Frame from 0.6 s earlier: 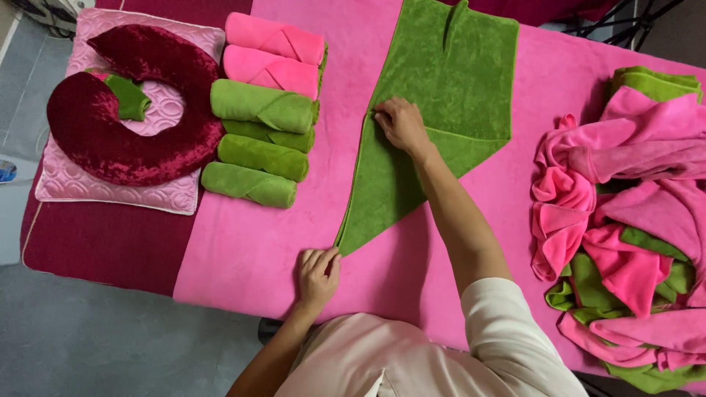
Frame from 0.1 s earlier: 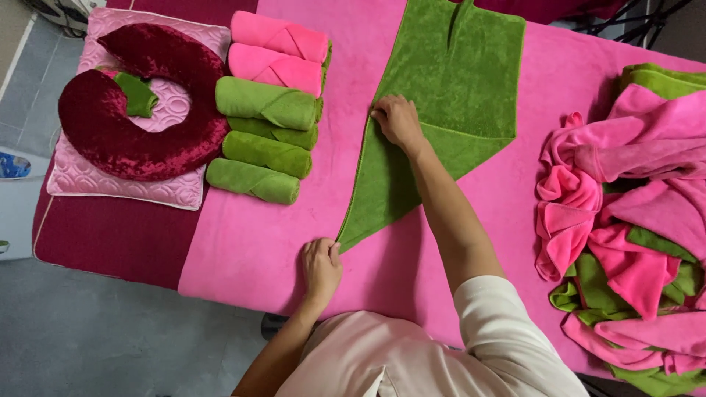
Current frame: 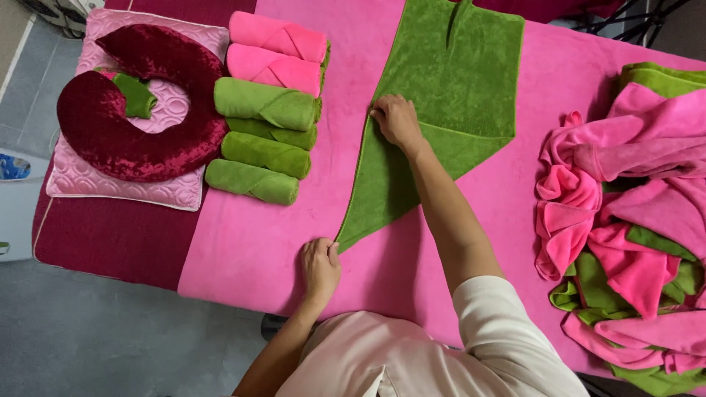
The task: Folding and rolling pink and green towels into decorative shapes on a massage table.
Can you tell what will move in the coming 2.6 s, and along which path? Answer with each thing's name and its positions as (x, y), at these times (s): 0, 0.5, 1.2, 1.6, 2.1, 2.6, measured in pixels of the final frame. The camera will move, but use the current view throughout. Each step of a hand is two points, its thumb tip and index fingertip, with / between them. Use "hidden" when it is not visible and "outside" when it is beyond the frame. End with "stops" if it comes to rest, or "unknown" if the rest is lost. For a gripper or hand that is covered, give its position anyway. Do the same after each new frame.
left hand: (336, 245)/(332, 250) (342, 240)/(334, 236) (416, 173)/(399, 135) (421, 153)/(397, 115) (417, 151)/(395, 111) (407, 152)/(398, 125)
right hand: (370, 112)/(374, 111) (376, 115)/(380, 107) (483, 151)/(509, 139) (462, 144)/(489, 128) (424, 143)/(436, 119) (407, 143)/(411, 119)

